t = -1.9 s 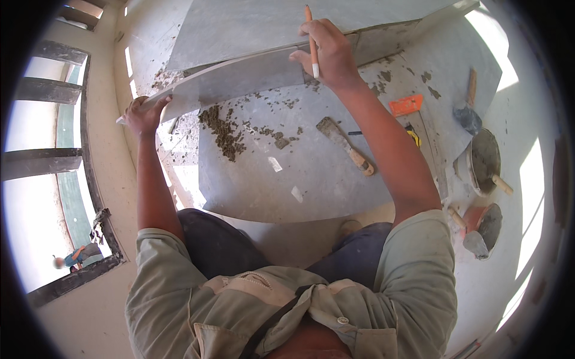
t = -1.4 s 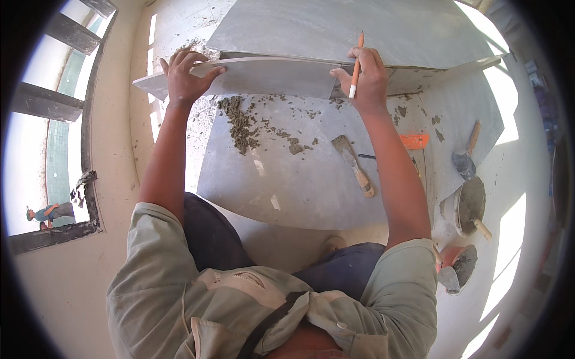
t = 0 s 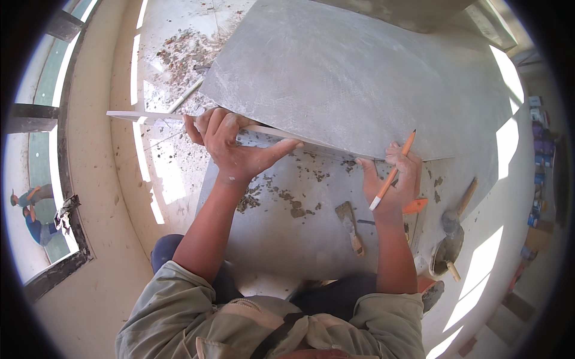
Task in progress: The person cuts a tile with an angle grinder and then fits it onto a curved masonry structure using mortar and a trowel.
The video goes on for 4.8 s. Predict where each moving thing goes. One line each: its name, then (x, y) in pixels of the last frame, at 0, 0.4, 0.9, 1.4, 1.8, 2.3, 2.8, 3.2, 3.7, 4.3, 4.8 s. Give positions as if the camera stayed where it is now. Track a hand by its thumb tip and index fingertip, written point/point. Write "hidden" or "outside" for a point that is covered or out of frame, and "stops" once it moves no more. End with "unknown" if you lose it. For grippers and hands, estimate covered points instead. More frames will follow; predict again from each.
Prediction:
long grey tile: (261, 133) (262, 137) (261, 140) (268, 133) (269, 132) (274, 134) (261, 132) (257, 132) (259, 132) (260, 132) (254, 129)
orange pencil: (394, 171) (391, 183) (391, 188) (388, 176) (384, 169) (389, 167) (325, 192) (327, 187) (322, 185) (322, 183) (322, 176)
left hand: (297, 140)/(246, 133) (294, 149)/(240, 123) (290, 156)/(239, 117) (297, 142)/(247, 107) (294, 140)/(257, 103) (297, 140)/(263, 108) stops
right hand: (361, 156)/(389, 156) (363, 160)/(383, 164) (366, 163)/(384, 166) (363, 156)/(382, 158) (362, 154)/(382, 155) (366, 161)/(385, 155) (321, 182)/(325, 171) (322, 172)/(324, 166) (319, 169)/(320, 163) stops

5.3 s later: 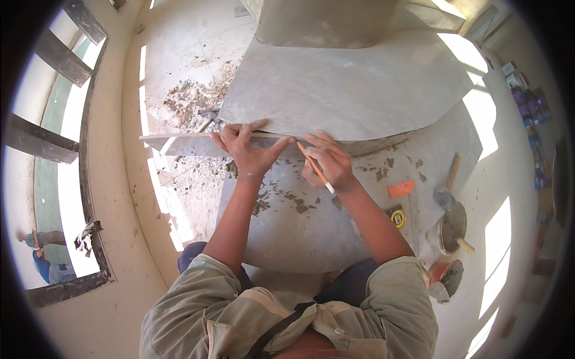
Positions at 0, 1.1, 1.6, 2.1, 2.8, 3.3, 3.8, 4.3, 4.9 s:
long grey tile: (258, 140) (266, 155) (266, 151) (259, 149) (258, 153) (262, 171) (284, 226) (293, 247) (300, 234)
orange pencil: (315, 167) (336, 211) (332, 218) (330, 226) (333, 226) (331, 228) hidden hidden (391, 203)
wooden-handled putty knife: (347, 215) (347, 215) (347, 215) (347, 215) (347, 215) (347, 215) (349, 197) (398, 197) (398, 197)
yellow and black tape measure: (396, 217) (396, 217) (396, 217) (396, 217) (396, 217) (392, 218) (410, 221) stops
left hand: (292, 142)/(263, 124) (271, 139)/(256, 128) (262, 141)/(258, 131) (244, 141)/(249, 132) (242, 142)/(251, 132) (235, 159)/(244, 146) (262, 206)/(274, 196) (268, 224)/(273, 210) (284, 209)/(289, 201)
right hand: (310, 155)/(310, 152) (334, 229)/(347, 227) (332, 236)/(342, 224) (338, 236)/(350, 221) (338, 250)/(344, 235) (388, 213)/(392, 205) (355, 215)/(366, 206) (339, 228)/(343, 222) (372, 213)/(371, 217)

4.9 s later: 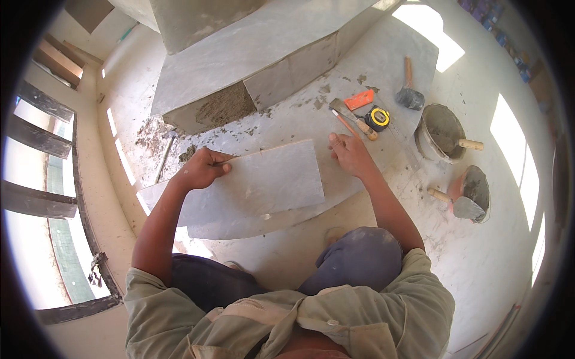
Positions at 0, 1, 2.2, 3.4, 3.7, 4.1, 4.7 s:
long grey tile: (247, 182) (260, 182) (247, 188) stops
steel try square with orange handle: (366, 101) (376, 103) (286, 120) (267, 169) (272, 167) stops
left hand: (228, 167)/(234, 160) (248, 177)/(245, 156) (244, 120)/(216, 96) (261, 157)/(253, 136) (262, 154)/(256, 135) (261, 153)/(261, 135) (265, 156)/(258, 138)
right hand: (327, 141)/(335, 150) (402, 136)/(415, 137) (332, 160)/(343, 175) (303, 226)/(294, 206) (302, 228)/(293, 207) (351, 152)/(352, 142) (345, 136)/(350, 129)

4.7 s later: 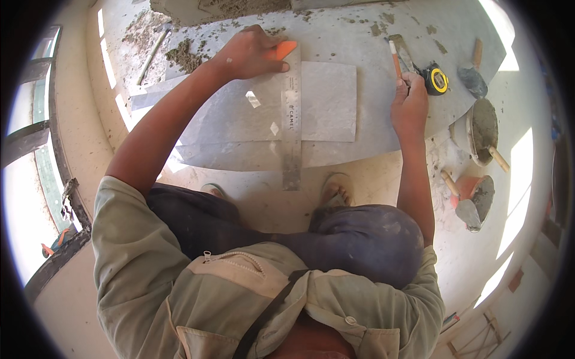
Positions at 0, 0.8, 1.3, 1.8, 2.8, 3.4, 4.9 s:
orange pencil: (397, 66) (333, 78) (331, 78) (331, 105) (326, 80) (325, 87) (341, 147)
right hand: (394, 80)/(401, 74) (322, 76)/(320, 66) (321, 76)/(317, 66) (320, 104)/(314, 92) (321, 80)/(313, 66) (317, 87)/(312, 75) (325, 148)/(331, 151)

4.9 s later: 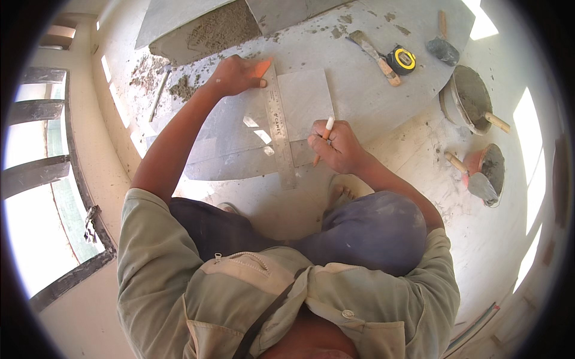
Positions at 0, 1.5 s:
orange pencil: (323, 140) (374, 78)
steel try square with orange handle: (274, 101) (360, 51)
left hand: (263, 85)/(258, 67) (158, 126)/(148, 116)
right hand: (309, 144)/(315, 147) (364, 76)/(374, 84)

